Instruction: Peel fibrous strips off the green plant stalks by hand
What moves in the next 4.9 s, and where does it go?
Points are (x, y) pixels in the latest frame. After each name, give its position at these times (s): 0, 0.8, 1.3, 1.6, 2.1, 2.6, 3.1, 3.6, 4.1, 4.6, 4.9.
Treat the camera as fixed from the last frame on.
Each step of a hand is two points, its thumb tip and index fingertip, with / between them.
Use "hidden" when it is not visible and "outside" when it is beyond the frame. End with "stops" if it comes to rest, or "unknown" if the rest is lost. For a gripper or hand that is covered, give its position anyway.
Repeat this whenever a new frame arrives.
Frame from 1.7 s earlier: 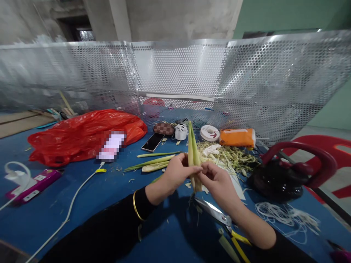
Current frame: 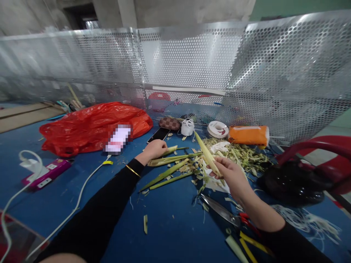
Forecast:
pale green tapered stalk: (208, 156) (211, 153) hidden hidden hidden hidden hidden hidden hidden (194, 160) (194, 160)
long green husk leaf: (166, 151) (168, 154) (198, 154) (197, 148) (194, 145) (195, 149) (198, 153) (202, 150) (213, 152) (217, 151) (213, 150)
narrow curled green husk: hidden hidden hidden hidden hidden hidden hidden hidden hidden (189, 134) (174, 148)
left hand: (169, 150)/(166, 153) (173, 150)/(169, 151) (202, 149)/(195, 153) (197, 146)/(193, 153) (195, 143)/(190, 150) (197, 143)/(190, 150) (196, 145)/(192, 150) (200, 164)/(203, 152) (200, 164)/(202, 152) (178, 144)/(179, 143) (167, 151)/(169, 149)
right hand: (210, 160)/(210, 163) (216, 156)/(215, 157) (197, 172)/(199, 172) (202, 167)/(202, 162) (200, 174)/(198, 168) (207, 169)/(200, 172) (209, 162)/(209, 167) (214, 158)/(213, 164) (204, 165)/(209, 166) (213, 161)/(213, 165) (212, 162)/(210, 163)

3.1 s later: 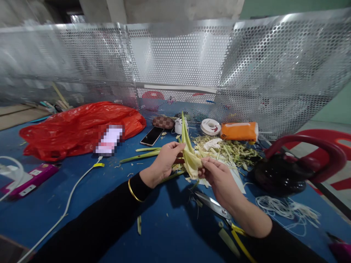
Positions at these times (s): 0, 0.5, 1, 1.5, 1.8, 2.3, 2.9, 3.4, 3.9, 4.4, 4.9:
long green husk leaf: (189, 151) (194, 148) (204, 149) (207, 148) (203, 148) (191, 159) (188, 158) (176, 148) (194, 158) (198, 151) (216, 147)
narrow curled green husk: hidden hidden hidden (182, 133) (167, 147) (164, 153) stops
left hand: (188, 143)/(184, 149) (192, 162)/(196, 150) (192, 162)/(195, 150) (171, 143)/(172, 142) (161, 151)/(162, 149) (195, 157)/(192, 156) (193, 154)/(186, 155) (181, 142)/(177, 144) (196, 154)/(193, 154) (200, 163)/(196, 161) (181, 150)/(179, 148)
right hand: (201, 160)/(201, 165) (205, 156)/(205, 161) (196, 162)/(201, 164) (204, 159)/(205, 163) (203, 159)/(202, 160) (193, 168)/(196, 173) (219, 148)/(223, 152) (252, 136)/(254, 140) (202, 160)/(200, 163) (201, 162)/(202, 165) (223, 151)/(226, 155)

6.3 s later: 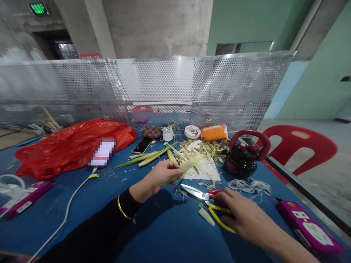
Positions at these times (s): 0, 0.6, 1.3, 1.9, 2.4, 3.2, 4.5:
long green husk leaf: (184, 167) (176, 180) (189, 187) (189, 180) (218, 188) (180, 170) (181, 169)
red and yellow handled scissors: (206, 197) (211, 194) (205, 166) (211, 164) (225, 156) (213, 162) (212, 164)
left hand: (184, 172)/(181, 174) (185, 177)/(177, 174) (199, 179)/(190, 177) (186, 164)/(181, 167) (168, 136)/(168, 137) (187, 155)/(187, 154) (190, 165)/(189, 164)
right hand: (227, 210)/(216, 199) (236, 212)/(215, 184) (196, 173)/(202, 166) (202, 172)/(205, 163) (214, 167)/(215, 156) (208, 171)/(210, 164) (206, 173)/(208, 167)

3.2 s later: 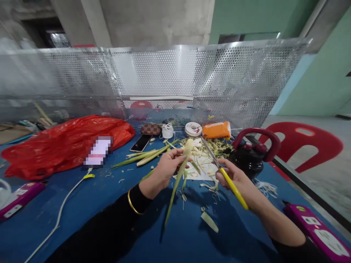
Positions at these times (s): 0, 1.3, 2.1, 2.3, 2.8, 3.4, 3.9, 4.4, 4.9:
long green husk leaf: (180, 172) (182, 171) (192, 177) (192, 176) (183, 151) (185, 154) (185, 157) stops
red and yellow handled scissors: (218, 164) (217, 166) (231, 164) (230, 164) (242, 156) (211, 180) (210, 179) (211, 180) (211, 185)
left hand: (189, 156)/(188, 154) (192, 167)/(191, 165) (181, 177)/(179, 176) (172, 174)/(171, 173) (174, 156)/(171, 157) (187, 159)/(185, 155) (194, 162)/(195, 155) (194, 167)/(192, 161) (192, 170)/(194, 165)
right hand: (213, 174)/(213, 165) (210, 175)/(212, 168) (217, 174)/(222, 162) (218, 175)/(222, 163) (234, 160)/(232, 156) (209, 185)/(206, 185) (212, 181)/(205, 187) (215, 187)/(203, 186) (206, 191)/(207, 193)

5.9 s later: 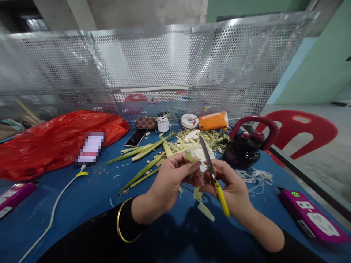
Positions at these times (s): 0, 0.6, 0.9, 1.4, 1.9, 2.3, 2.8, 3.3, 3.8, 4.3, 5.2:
long green husk leaf: (192, 159) (205, 188) (200, 189) (189, 155) (179, 154) (179, 157) (170, 145) hidden hidden hidden (174, 176)
red and yellow handled scissors: (212, 174) (215, 162) (215, 162) (221, 156) (211, 171) (211, 172) (212, 183) (200, 194) stops
left hand: (203, 162)/(198, 167) (188, 147)/(188, 146) (207, 181)/(201, 179) (191, 160)/(189, 163) (185, 153)/(184, 157) (187, 156)/(186, 161) (175, 146)/(175, 150) (185, 139)/(184, 134) (186, 167)/(185, 175) (185, 173)/(184, 186) (179, 169)/(177, 180)
right hand: (200, 185)/(206, 166) (204, 171)/(208, 166) (204, 173)/(209, 166) (212, 163)/(213, 159) (204, 182)/(206, 176) (204, 179)/(205, 178) (214, 193)/(207, 179) (207, 168)/(205, 170) (202, 148)/(201, 150) (209, 149)/(210, 153) (181, 181)/(187, 184)

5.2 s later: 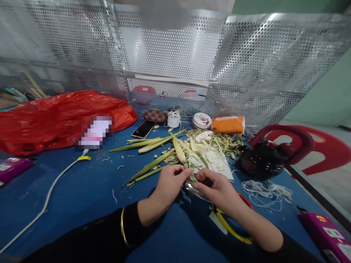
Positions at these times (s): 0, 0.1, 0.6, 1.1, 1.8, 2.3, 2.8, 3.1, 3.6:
long green husk leaf: (190, 176) (192, 178) (194, 177) (191, 173) (192, 172) (182, 192) (170, 186) stops
bundle of white string: (267, 193) (267, 193) (267, 193) (267, 193) (267, 193) (267, 193) (267, 193) (267, 192) (309, 192)
left hand: (194, 169)/(190, 181) (196, 172)/(192, 183) (188, 167)/(186, 175) (185, 164)/(184, 172) (193, 167)/(191, 170) (188, 191)/(187, 190) (184, 181)/(184, 173) (215, 203)/(216, 197) (293, 196)/(270, 177)
right hand: (194, 182)/(201, 187) (194, 182)/(202, 189) (219, 160)/(218, 157) (214, 166)/(210, 162) (219, 176)/(215, 176) (271, 195)/(268, 195) (279, 192)/(274, 193) (273, 186)/(272, 191) (300, 168)/(293, 171)

